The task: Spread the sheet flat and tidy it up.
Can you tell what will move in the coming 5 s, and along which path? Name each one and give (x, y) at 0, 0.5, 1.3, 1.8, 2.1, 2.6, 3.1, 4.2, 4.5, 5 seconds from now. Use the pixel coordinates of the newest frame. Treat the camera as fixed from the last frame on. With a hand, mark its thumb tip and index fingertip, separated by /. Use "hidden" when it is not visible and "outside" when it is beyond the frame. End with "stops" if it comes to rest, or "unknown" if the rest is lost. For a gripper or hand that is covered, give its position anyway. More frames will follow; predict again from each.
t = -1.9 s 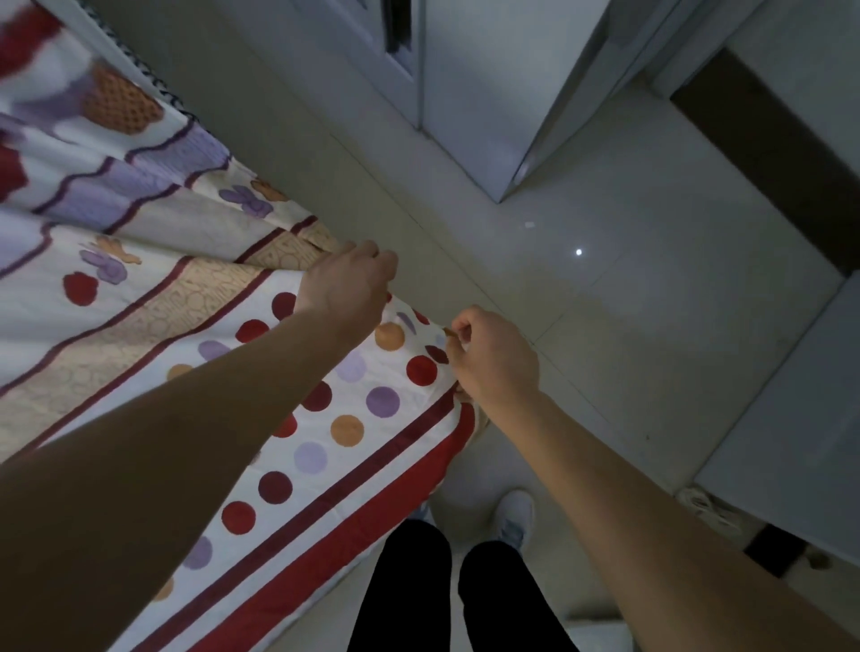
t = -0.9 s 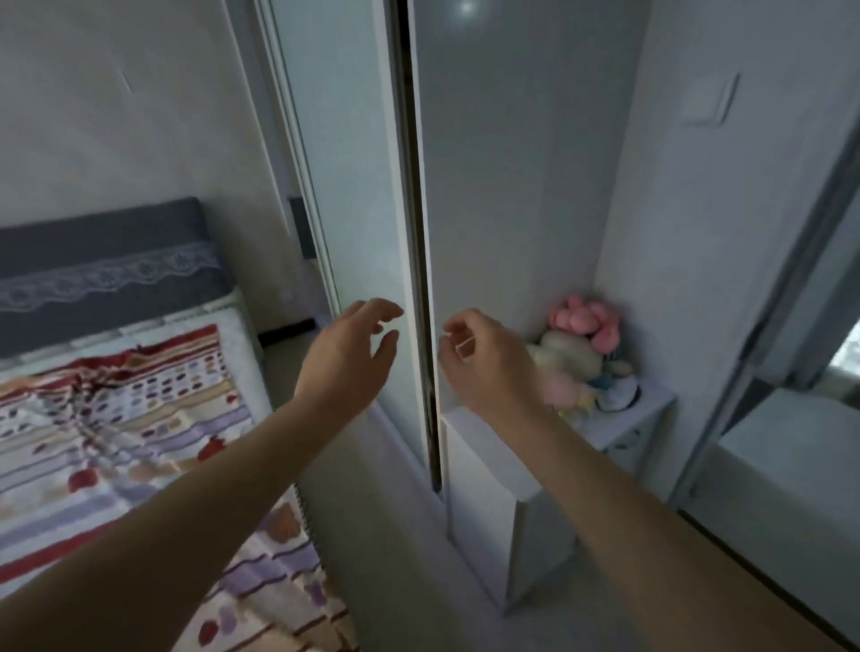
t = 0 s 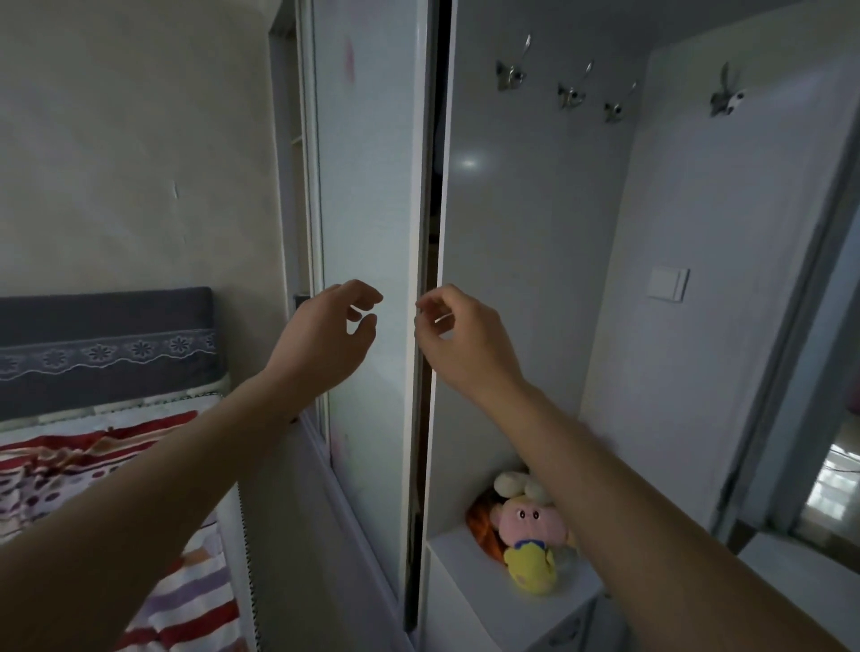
left hand: (370, 313)/(379, 294) (309, 343)/(315, 330) (189, 373)/(188, 361) (160, 338)/(161, 328) (162, 331)/(163, 323) (184, 314)/(184, 309) (165, 310)/(166, 306) (126, 315)/(124, 316) (126, 324)/(125, 325) (109, 371)/(112, 370)
right hand: (416, 315)/(418, 305) (361, 328)/(358, 323) (237, 358)/(232, 355) (191, 332)/(188, 328) (194, 325)/(190, 321) (213, 311)/(209, 309) (190, 307)/(187, 307) (148, 313)/(143, 314) (146, 322)/(141, 324) (130, 362)/(127, 365)

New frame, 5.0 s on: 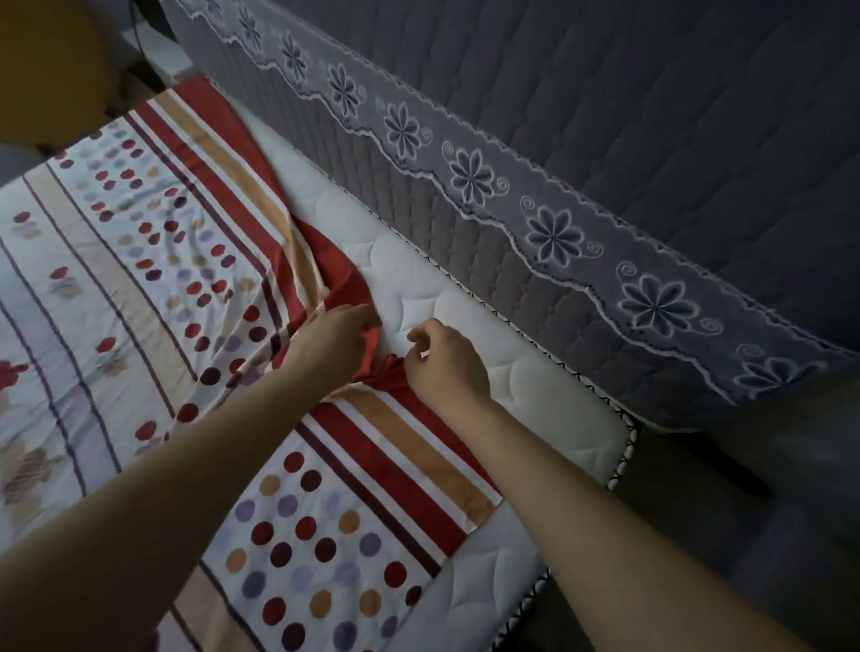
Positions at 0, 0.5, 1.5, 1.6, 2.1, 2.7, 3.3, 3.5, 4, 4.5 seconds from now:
striped and dotted bed sheet: (175, 376) (253, 363) (299, 387) (312, 385) (395, 410) (438, 439) (466, 432) (465, 439) (472, 440) (482, 445)
left hand: (360, 331)/(381, 319) (375, 367)/(390, 360) (409, 363)/(419, 365) (421, 358)/(433, 361) (482, 342)/(489, 346) (503, 355)/(511, 357) (521, 341)/(533, 342) (525, 358)/(538, 349) (571, 412)/(586, 408) (585, 424)/(583, 425)
right hand: (414, 345)/(412, 337) (433, 389)/(446, 367) (448, 401)/(452, 401) (463, 405)/(465, 404) (543, 421)/(545, 420) (588, 449)/(592, 446) (627, 453)/(630, 449) (624, 456)/(629, 450) (623, 469)/(631, 460) (631, 479)/(630, 476)

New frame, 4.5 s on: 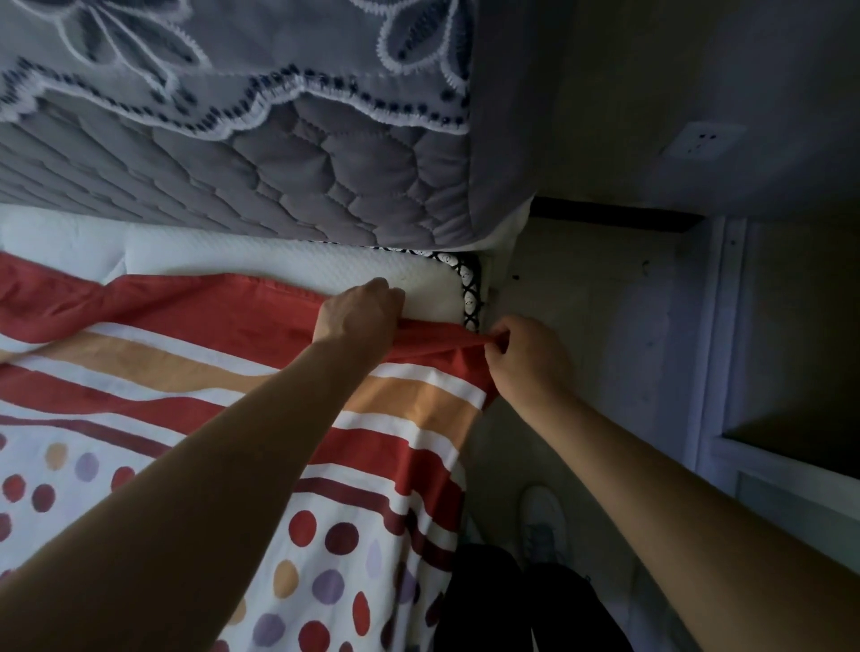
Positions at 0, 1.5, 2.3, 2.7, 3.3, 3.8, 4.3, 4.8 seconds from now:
striped and dotted bed sheet: (242, 444) (244, 441) (261, 436) (255, 441) outside outside outside outside
left hand: (392, 306)/(393, 309) (360, 278)/(360, 281) (369, 264)/(377, 281) (364, 276)/(350, 237) (198, 337)/(190, 317) outside outside outside
right hand: (490, 338)/(490, 333) (469, 298)/(478, 297) (497, 269)/(502, 264) (477, 280)/(484, 277) (285, 321)/(288, 320) (22, 340)/(27, 336) outside (60, 266)/(67, 263)

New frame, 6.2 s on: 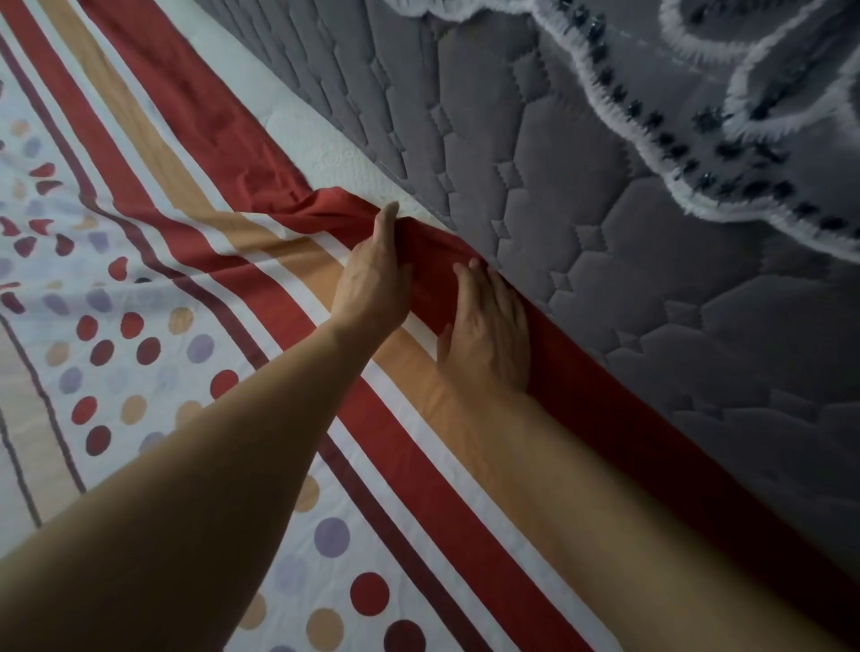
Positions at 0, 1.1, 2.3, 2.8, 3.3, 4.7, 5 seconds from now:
striped and dotted bed sheet: (242, 363) (247, 386) outside outside outside outside outside
left hand: (399, 260)/(393, 205) (430, 297)/(417, 249) (632, 641)/(637, 628) outside outside outside outside
right hand: (448, 319)/(467, 262) (442, 330)/(479, 278) outside/(705, 618) outside outside outside outside

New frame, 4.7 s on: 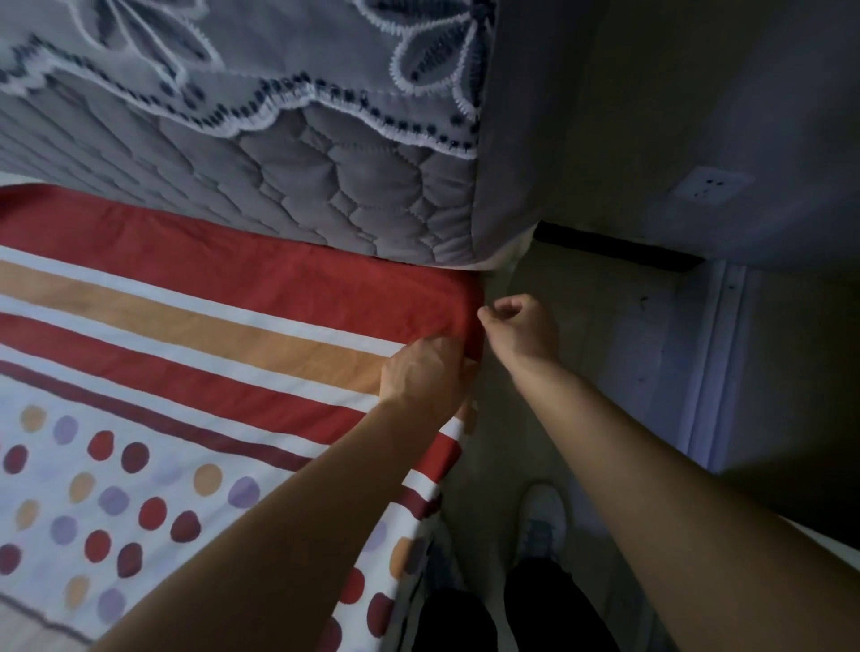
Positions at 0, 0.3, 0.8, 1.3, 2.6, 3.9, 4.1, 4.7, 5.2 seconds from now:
striped and dotted bed sheet: (228, 417) (208, 443) (189, 509) (179, 529) (190, 536) (175, 567) (141, 614) outside outside
left hand: (466, 356)/(458, 363) (445, 391)/(428, 412) (404, 528)/(389, 548) (391, 558)/(384, 559) (401, 590)/(396, 593) (394, 642)/(386, 647) outside outside outside
right hand: (486, 304)/(495, 304) (468, 350)/(477, 349) (437, 490)/(440, 491) (418, 526)/(422, 538) (412, 537)/(421, 537) (424, 585)/(427, 582) outside outside outside

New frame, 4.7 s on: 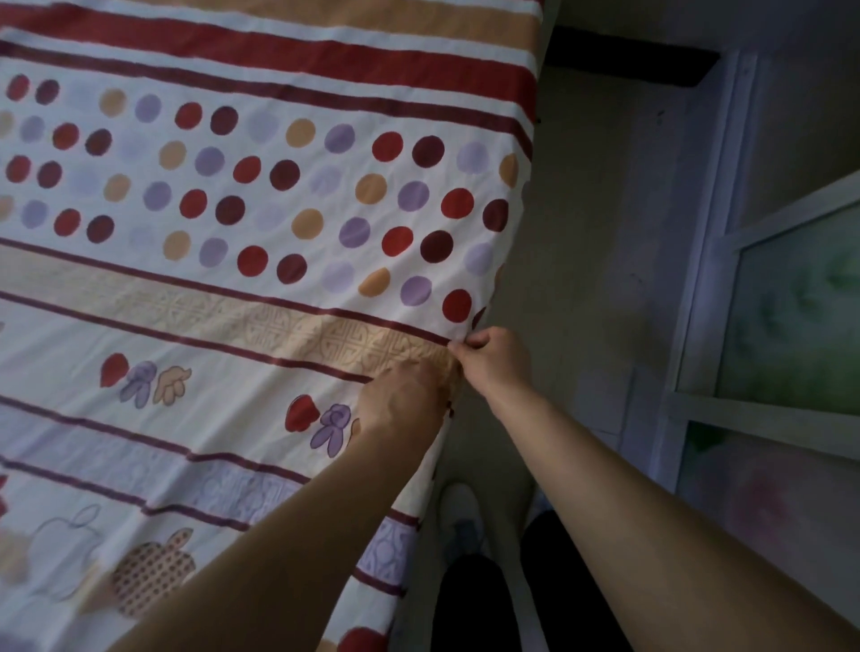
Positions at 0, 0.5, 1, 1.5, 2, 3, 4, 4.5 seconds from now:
striped and dotted bed sheet: (235, 329) (238, 320) (241, 337) (220, 363) (218, 369) (216, 386) (197, 483) (156, 595)
left hand: (434, 380)/(429, 377) (461, 393)/(462, 393) (445, 401)/(437, 406) (439, 452)/(421, 460) (443, 463)/(436, 466) (429, 472)/(422, 472) (408, 563)/(403, 551) outside
right hand: (452, 340)/(460, 355) (485, 345)/(486, 349) (480, 383)/(475, 398) (437, 415)/(443, 424) (457, 420)/(467, 427) (435, 440)/(438, 440) (431, 527)/(437, 508) (398, 629)/(398, 632)

